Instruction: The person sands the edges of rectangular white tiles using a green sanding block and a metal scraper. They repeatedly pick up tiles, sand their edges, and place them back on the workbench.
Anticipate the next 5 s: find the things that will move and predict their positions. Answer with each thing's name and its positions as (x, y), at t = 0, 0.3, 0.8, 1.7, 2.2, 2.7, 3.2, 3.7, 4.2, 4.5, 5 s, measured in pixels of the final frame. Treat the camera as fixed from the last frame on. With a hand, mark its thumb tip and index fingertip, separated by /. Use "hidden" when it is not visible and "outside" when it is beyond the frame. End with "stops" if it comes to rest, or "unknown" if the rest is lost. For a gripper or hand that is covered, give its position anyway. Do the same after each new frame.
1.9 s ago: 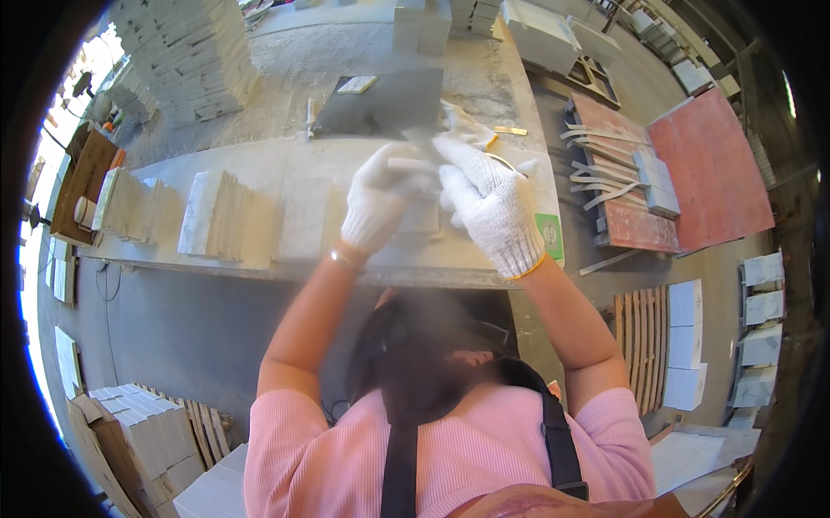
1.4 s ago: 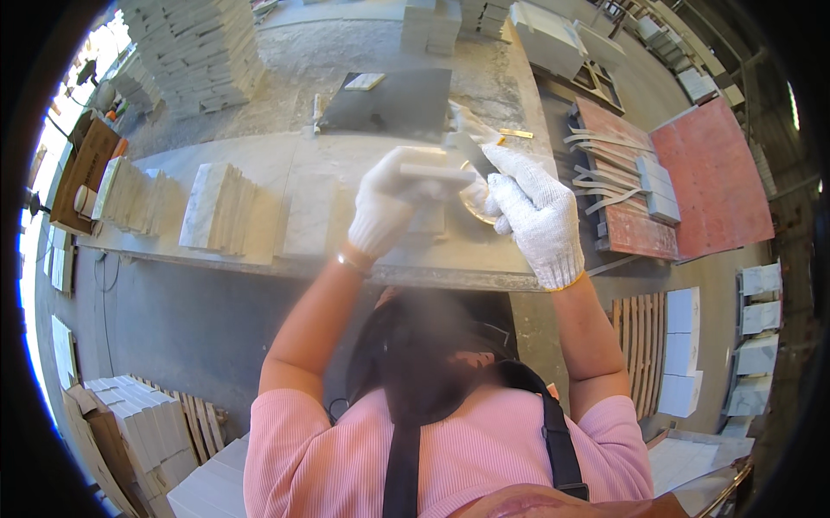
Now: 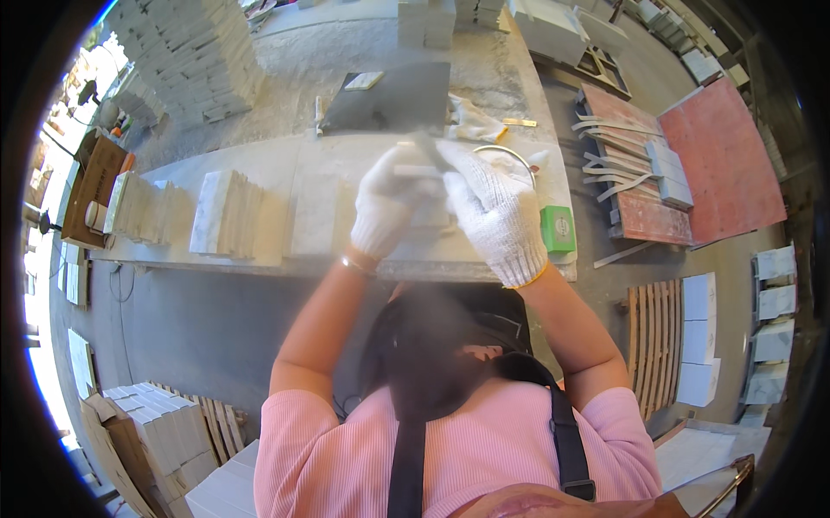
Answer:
metal scraper: (432, 152) (468, 160) (452, 160) (484, 158) (511, 202) (467, 183) (465, 200) (470, 198) (480, 204) (491, 204) (523, 194)
white marble tile: (420, 174) (430, 172) (425, 176) (429, 153) (434, 195) (432, 199) (434, 199) (434, 198) (431, 200) (415, 197) (430, 197)
left hand: (431, 185)/(428, 158) (431, 187)/(432, 160) (430, 190)/(430, 162) (432, 168)/(428, 145) (457, 202)/(465, 165) (426, 231)/(433, 170) (428, 231)/(432, 171) (429, 230)/(432, 170) (442, 223)/(437, 159) (488, 221)/(459, 160) (448, 228)/(446, 182)
right hand: (458, 180)/(452, 149) (480, 189)/(476, 158) (470, 191)/(465, 160) (493, 199)/(490, 164) (526, 217)/(519, 199) (476, 209)/(466, 189) (476, 221)/(471, 201) (473, 218)/(471, 197) (485, 234)/(482, 201) (493, 255)/(497, 214) (525, 207)/(519, 193)

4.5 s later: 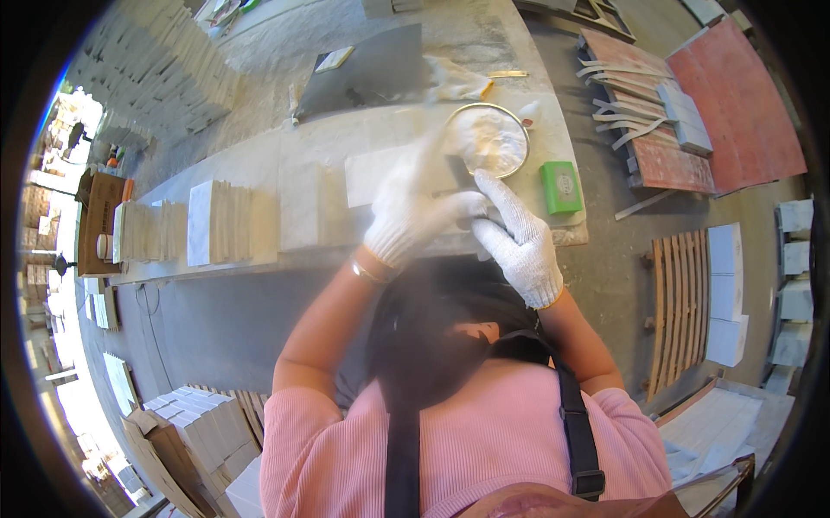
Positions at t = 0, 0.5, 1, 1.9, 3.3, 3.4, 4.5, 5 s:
metal scraper: (462, 174) (512, 153) (517, 172) stops
green sanding block: (560, 188) (560, 188) (558, 187) (486, 176) (473, 204) (452, 187) (470, 204) (460, 194)
white marble tile: (386, 175) (409, 170) (402, 158) (418, 197) stops
left hand: (470, 190)/(430, 126) (434, 200)/(424, 152) (415, 166)/(417, 146) (414, 210)/(425, 166) (420, 182)/(421, 163) stops
right hand: (480, 227)/(481, 180) (520, 167)/(513, 151) (553, 173)/(572, 151) (498, 197)/(507, 146) (473, 234)/(491, 182) (466, 230)/(483, 178) (466, 233)/(484, 180) (465, 226)/(480, 173)

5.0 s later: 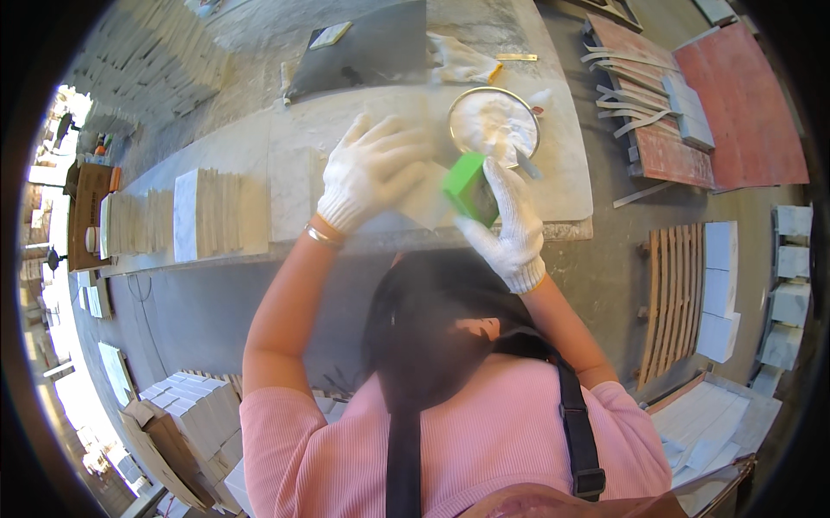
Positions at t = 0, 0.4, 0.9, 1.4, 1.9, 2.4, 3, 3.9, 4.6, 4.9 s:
green sanding block: (469, 189) (494, 200) (470, 187) (455, 176) (453, 168) (457, 171) (448, 190) (563, 151) (561, 179) (561, 179)
left hand: (423, 171)/(423, 150) (424, 172)/(428, 152) (410, 147)/(396, 114) (414, 147)/(410, 116) (416, 145)/(415, 115) (417, 144)/(414, 115) (414, 144)/(412, 116) (407, 143)/(405, 114) stops
right hand: (468, 218)/(489, 164) (489, 232)/(511, 174) (478, 199)/(470, 154) (458, 190)/(461, 145) (452, 180)/(459, 141) (456, 186)/(462, 139) (451, 213)/(458, 153) (549, 164)/(573, 127) (453, 192)/(424, 170) (455, 248)/(439, 231)

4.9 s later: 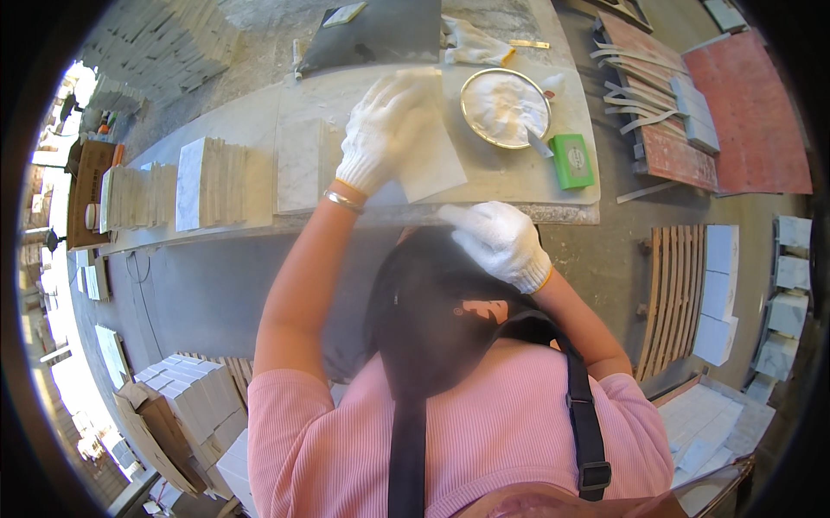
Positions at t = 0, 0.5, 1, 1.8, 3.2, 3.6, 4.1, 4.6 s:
white marble tile: (424, 153) (426, 154) (423, 145) (470, 216) (282, 173) (296, 166) stops
white marble tile: hidden hidden hidden (414, 119) (414, 119) (416, 125) (412, 124) (413, 140)
left hand: (420, 115)/(418, 87) (424, 117)/(424, 90) (386, 116)/(366, 89) (454, 242)/(460, 210) (301, 138)/(276, 121) (439, 100)/(429, 65) (385, 182)/(378, 148) (384, 190)/(384, 173)
right hand: (465, 223)/(450, 203) (478, 172)/(507, 129) (458, 165)/(450, 175) (503, 195)/(494, 195) (513, 182)/(497, 186) (506, 184)/(492, 190) (493, 186)/(481, 173) (459, 208)/(453, 173)

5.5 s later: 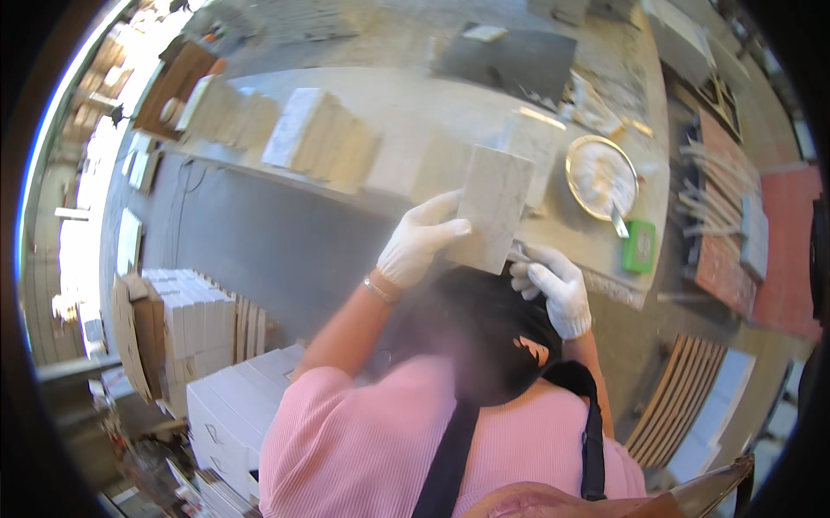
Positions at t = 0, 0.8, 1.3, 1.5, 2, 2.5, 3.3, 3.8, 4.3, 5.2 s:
white marble tile: (490, 208) (261, 129) (295, 115) (300, 118) (292, 121) stops
white marble tile: (534, 149) (534, 149) (534, 149) (534, 149) (532, 162) (525, 162) (511, 220) (535, 255) (558, 254) (569, 249)
left hand: (464, 222)/(467, 194) (279, 119)/(271, 113) (318, 117)/(289, 90) (325, 110)/(295, 77) (546, 176)/(555, 142) (468, 200)/(470, 171) (475, 237)/(489, 236) (516, 264)/(523, 243) (531, 243)/(542, 239) (539, 233)/(549, 228)
right hand: (536, 267)/(527, 251) (558, 263)/(552, 252) (557, 276)/(549, 261) (556, 271)/(550, 255) (555, 259)/(554, 238) (532, 241)/(544, 203) (524, 259)/(518, 254) (549, 279)/(542, 271) (595, 223)/(578, 216) (597, 277)/(605, 236)

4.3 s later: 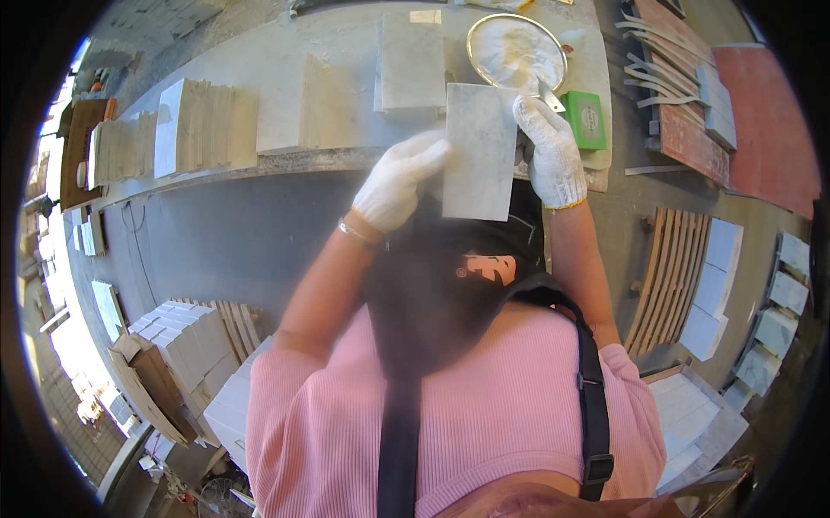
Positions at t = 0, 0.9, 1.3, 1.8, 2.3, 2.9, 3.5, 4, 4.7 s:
green sanding block: (585, 120) (585, 120) (585, 120) (585, 120) (585, 120) (585, 120) (594, 122) (520, 81) (475, 137)
white marble tile: (480, 152) (487, 143) (488, 143) (482, 137) (478, 135) (467, 131) (450, 119) (471, 140) (452, 77)
left hand: (446, 148)/(463, 139) (454, 134)/(469, 125) (455, 135)/(470, 125) (445, 133)/(463, 122) (444, 129)/(465, 120) (432, 125)/(455, 117) (436, 114)/(436, 92) (453, 126)/(463, 114) (441, 99)/(451, 93)
right hand: (519, 105)/(500, 102) (540, 167)/(538, 118) (546, 112)/(542, 79) (519, 161)/(510, 114) (537, 138)/(532, 92) (574, 160)/(572, 135) (586, 139)/(608, 104) (515, 119)/(526, 60) (486, 160)/(483, 105)

